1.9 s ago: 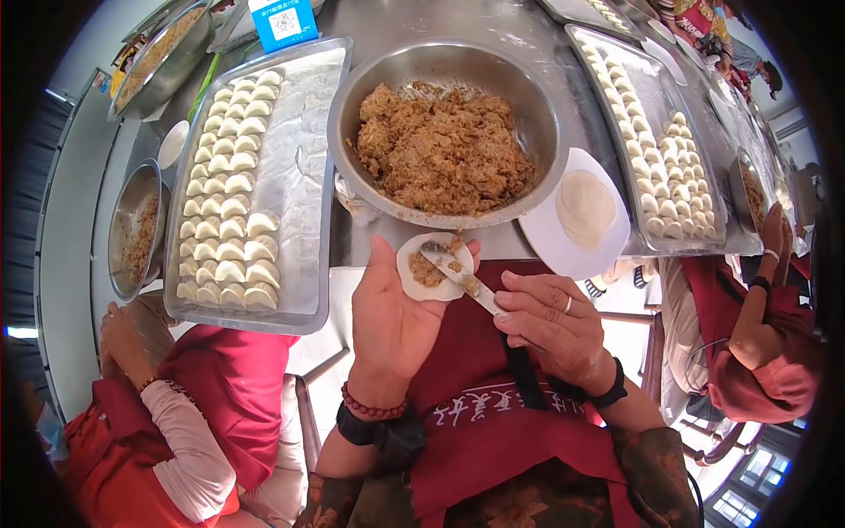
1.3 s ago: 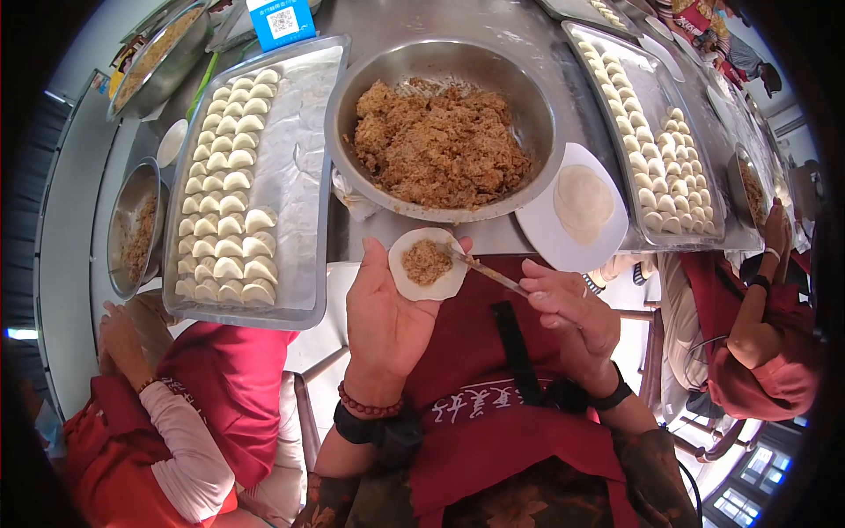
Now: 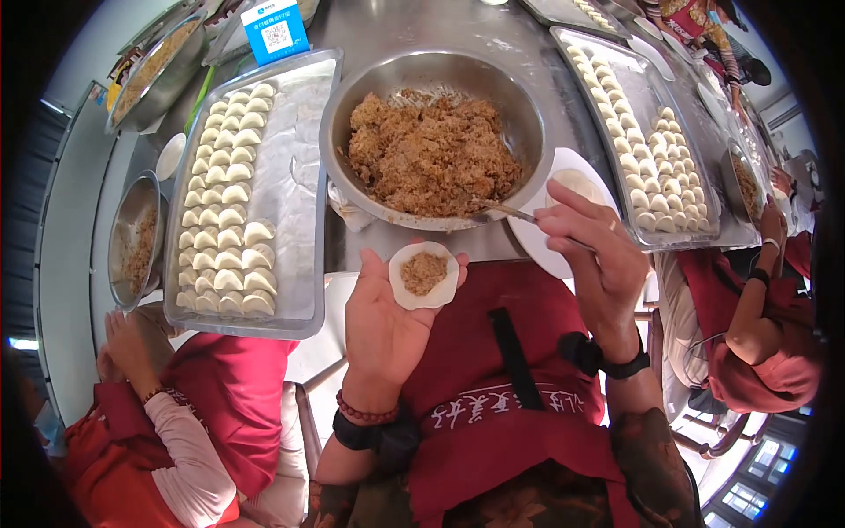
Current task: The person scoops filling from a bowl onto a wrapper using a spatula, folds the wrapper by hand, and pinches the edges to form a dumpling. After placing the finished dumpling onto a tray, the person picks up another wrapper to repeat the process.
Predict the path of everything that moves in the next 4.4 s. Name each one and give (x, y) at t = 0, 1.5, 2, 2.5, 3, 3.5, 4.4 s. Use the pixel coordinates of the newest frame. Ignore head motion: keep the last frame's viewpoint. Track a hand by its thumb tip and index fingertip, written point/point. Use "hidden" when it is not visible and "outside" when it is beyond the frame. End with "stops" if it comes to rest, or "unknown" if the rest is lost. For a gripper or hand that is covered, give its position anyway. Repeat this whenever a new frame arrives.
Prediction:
metal filling spatula: (520, 215) (503, 209) stops
dumpling wrapper with filling: (424, 275) (482, 296) (474, 297) (470, 290) (473, 300) (474, 304) (482, 314)
left hand: (363, 251)/(422, 242) (491, 298)/(497, 262) (504, 307)/(502, 264) (471, 308)/(473, 255) (489, 317)/(478, 260) (493, 314)/(484, 267) (499, 322)/(502, 277)
right hand: (547, 240)/(550, 225) (497, 310)/(500, 299) (495, 293)/(492, 279) (500, 296)/(484, 261) (508, 290)/(489, 270) (512, 295)/(503, 286) (510, 311)/(501, 303)

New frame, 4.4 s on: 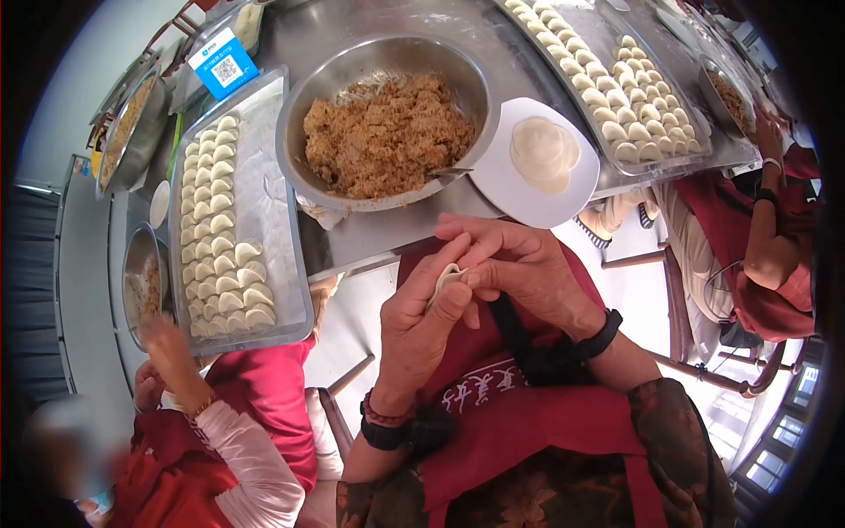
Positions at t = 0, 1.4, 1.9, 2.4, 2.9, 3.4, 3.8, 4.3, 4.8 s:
left hand: (464, 285)/(463, 239) (390, 253)/(460, 253) (388, 253)/(463, 250) (404, 251)/(469, 258) (408, 257)/(463, 247) (432, 264)/(464, 253) (410, 258)/(453, 254) (422, 261)/(457, 253) (420, 261)/(457, 256)
right hand: (473, 271)/(463, 265) (460, 292)/(446, 277) (456, 284)/(448, 274) (454, 294)/(439, 274) (459, 278)/(454, 267) (452, 284)/(452, 265) (455, 279)/(449, 270) stops

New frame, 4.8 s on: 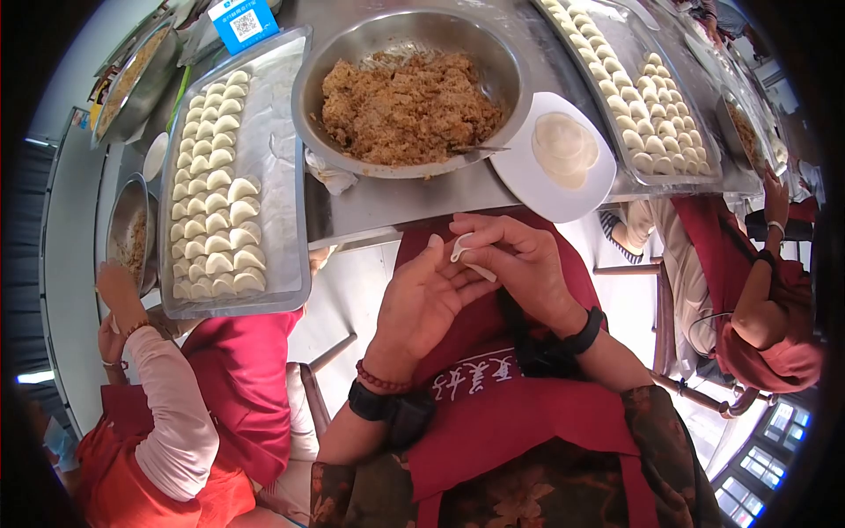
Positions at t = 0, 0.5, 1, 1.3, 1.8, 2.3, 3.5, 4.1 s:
left hand: (434, 237)/(473, 236) (438, 238)/(481, 239) (434, 238)/(475, 237) (443, 244)/(476, 241) (410, 231)/(479, 234) (407, 229)/(478, 232) (446, 245)/(474, 227) (450, 251)/(475, 232)
right hand: (470, 254)/(467, 244) (473, 246)/(469, 242) (469, 258)/(466, 250) (468, 260)/(463, 251) (472, 262)/(461, 251) (470, 266)/(457, 258) (476, 263)/(465, 249) (474, 276)/(462, 245)

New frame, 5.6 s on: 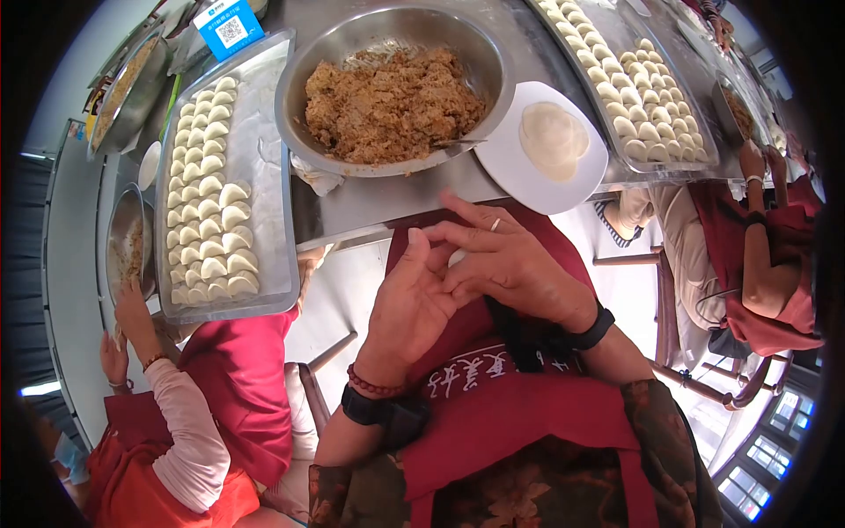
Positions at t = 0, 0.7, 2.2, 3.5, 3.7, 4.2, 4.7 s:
dumpling wrapper with filling: (457, 261) (454, 257) (560, 151) outside outside outside outside
left hand: (409, 230)/(466, 227) (395, 228)/(468, 225) (418, 185)/(474, 196) (395, 212)/(427, 229) (397, 213)/(428, 231) unknown
right hand: (460, 289)/(456, 276) (466, 268)/(456, 249) (568, 154)/(553, 142) outside stops

